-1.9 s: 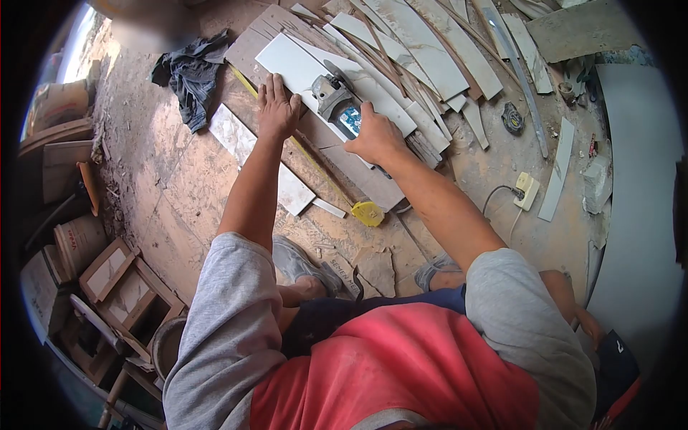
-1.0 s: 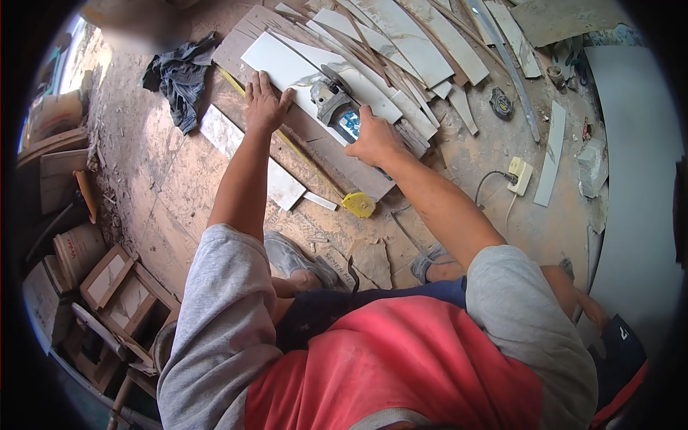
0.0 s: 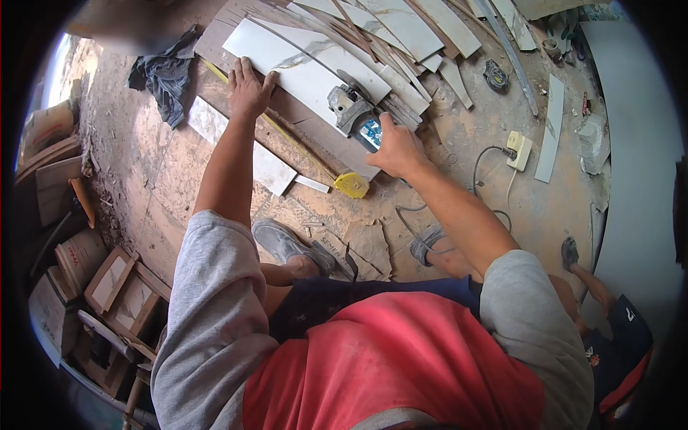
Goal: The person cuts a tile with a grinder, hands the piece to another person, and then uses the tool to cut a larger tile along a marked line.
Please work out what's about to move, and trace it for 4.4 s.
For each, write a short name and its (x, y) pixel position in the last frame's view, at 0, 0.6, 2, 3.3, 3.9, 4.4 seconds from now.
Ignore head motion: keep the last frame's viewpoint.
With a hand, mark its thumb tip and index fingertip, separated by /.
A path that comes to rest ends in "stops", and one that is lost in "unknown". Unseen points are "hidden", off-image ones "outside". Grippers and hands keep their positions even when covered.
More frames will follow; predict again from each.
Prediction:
angle grinder: (363, 123) (400, 152) (329, 97) (276, 117) (301, 103) (323, 72)
rectangular white marble tile strip: (292, 73) (292, 73) (292, 73) (540, 70) (569, 127) (563, 139)
right hand: (373, 156)/(388, 125) (405, 182)/(421, 149) (394, 86)/(387, 77) (554, 156)/(539, 129) (555, 169)/(570, 163) (539, 189)/(556, 192)

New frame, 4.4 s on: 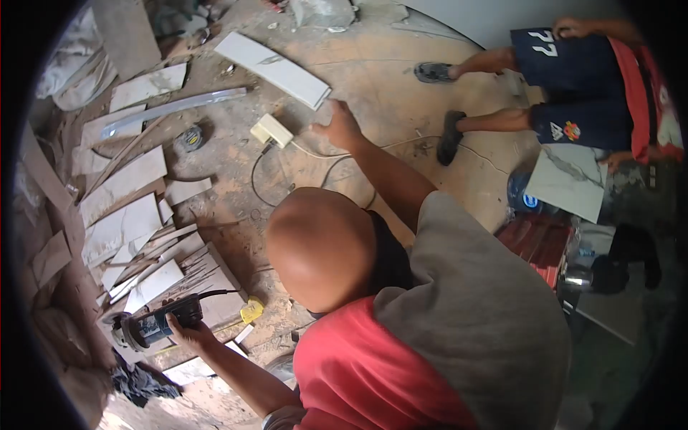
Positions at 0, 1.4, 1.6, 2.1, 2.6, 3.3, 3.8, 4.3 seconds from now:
angle grinder: (154, 326) (175, 345) (177, 344) (185, 343) (177, 359) (176, 359) (180, 361) (172, 387)
large white tile with grey veins: (568, 180) (568, 180) (568, 180) (568, 180) (613, 81) (606, 74) (595, 78) (535, 139)
left hand: (167, 316)/(165, 303) (202, 343)/(191, 334) (202, 339)/(190, 333) (216, 342)/(201, 335) (212, 362)/(200, 355) (216, 364)/(201, 355) (216, 365)/(202, 355) (211, 393)/(188, 377)
right hand: (314, 127)/(330, 100) (460, 366)/(458, 348) (434, 397)/(466, 371) (562, 276)/(536, 253) (624, 176)/(603, 141) (611, 156)/(595, 130) (607, 179)/(592, 146) (564, 261)/(552, 214)

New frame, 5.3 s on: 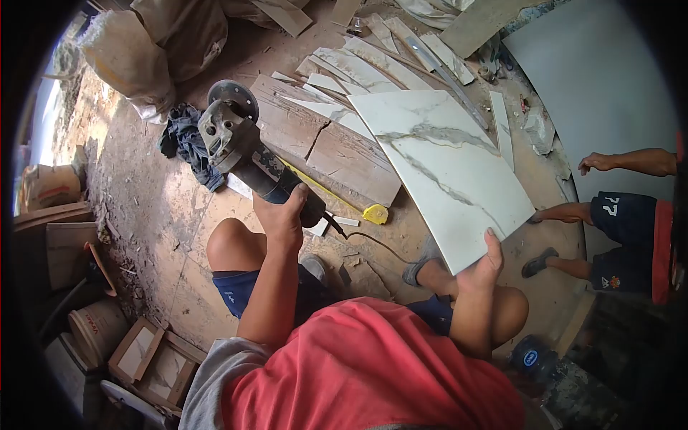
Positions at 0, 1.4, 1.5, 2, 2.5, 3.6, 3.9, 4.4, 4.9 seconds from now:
angle grinder: (258, 167) (201, 203) (198, 206) (186, 220) (194, 217) (205, 214) (197, 216) (195, 213) (232, 227)
tapered white marble tile offcut: (335, 114) (335, 114) (335, 114) (335, 114) (335, 114) (335, 114) (335, 114) (335, 114) (349, 107)
large white tile with grey veins: (446, 167) (356, 211) (350, 207) (341, 197) (341, 180) (343, 172) (343, 173) (334, 169) (330, 169)
left hand: (304, 189)/(281, 171) (241, 222)/(223, 204) (235, 225)/(217, 208) (221, 237)/(203, 222) (230, 236)/(207, 214) (246, 230)/(220, 208) (235, 229)/(213, 207) (238, 231)/(210, 205) (280, 230)/(238, 220)
right hand: (493, 232)/(481, 209) (358, 265)/(346, 256) (349, 265)/(339, 255) (325, 259)/(319, 250) (318, 234)/(313, 227) (380, 208)/(387, 222) (368, 216)/(372, 227) (360, 206)/(369, 219) (341, 94)/(343, 88)

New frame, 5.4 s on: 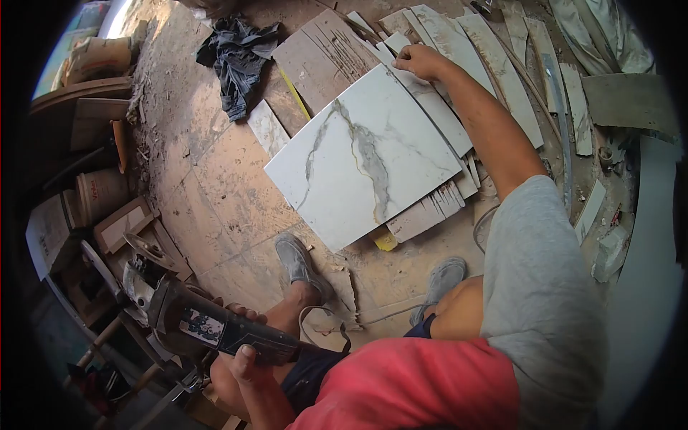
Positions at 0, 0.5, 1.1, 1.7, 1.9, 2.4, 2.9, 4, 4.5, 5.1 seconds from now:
angle grinder: (204, 325) (237, 311) (251, 297) (255, 290) (258, 292) (258, 290) (265, 294) (281, 291) (285, 293) (291, 284)
tapered white marble tile offcut: (430, 102) (434, 98) (432, 83) (403, 47) (403, 47) (399, 44) (402, 48) (404, 50) (424, 71) (424, 71)
left hand: (248, 348)/(223, 300) (278, 334)/(251, 294) (291, 320)/(266, 283) (290, 313)/(266, 280) (294, 315)/(272, 281) (294, 313)/(272, 280) (301, 317)/(277, 283) (320, 319)/(300, 287) (320, 321)/(302, 288) (327, 310)/(311, 280)
right hand: (395, 65)/(402, 62) (403, 62)/(404, 61) (403, 51)/(404, 44) (380, 91)/(394, 59) (380, 90)/(394, 59) (391, 63)/(398, 53) (395, 68)/(397, 58) (405, 66)/(408, 55) (388, 89)/(396, 64) (394, 74)/(401, 64)

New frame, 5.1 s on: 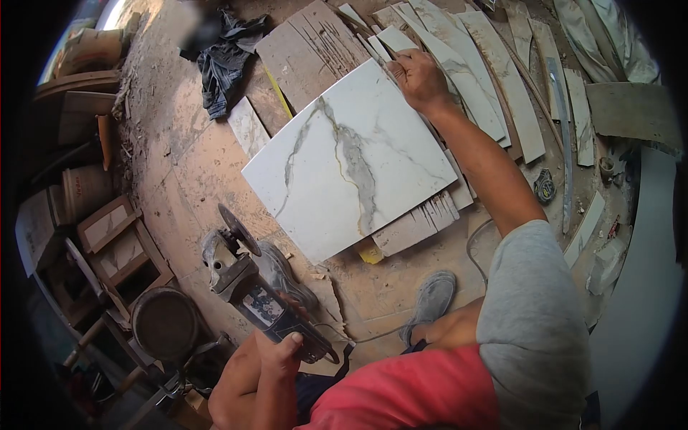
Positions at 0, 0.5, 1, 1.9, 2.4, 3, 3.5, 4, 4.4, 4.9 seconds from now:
angle grinder: (261, 304) (326, 186) (558, 195) (529, 199) (543, 174) (465, 146) (421, 113) (356, 84) (348, 71) (354, 71)
large white tile with grey veins: (348, 161) (348, 161) (348, 161) (348, 161) (348, 161) (348, 161) (344, 161) (314, 163) stops
left hand: (300, 336)/(285, 300) (373, 241)/(343, 213) (512, 315)/(499, 234) (506, 293)/(489, 243) (503, 288)/(513, 222) (438, 260)/(448, 192) (268, 197)/(284, 196) (257, 182)/(270, 181) (267, 171)/(266, 180) (367, 155)/(329, 105)
right hand: (386, 69)/(394, 59) (377, 194)/(380, 184) (552, 239)/(522, 172) (557, 181)/(531, 179) (500, 200)/(524, 178) (419, 190)/(445, 148) (405, 136)/(441, 108) (363, 109)/(382, 86) (361, 92)/(373, 73) (366, 88)/(381, 71)

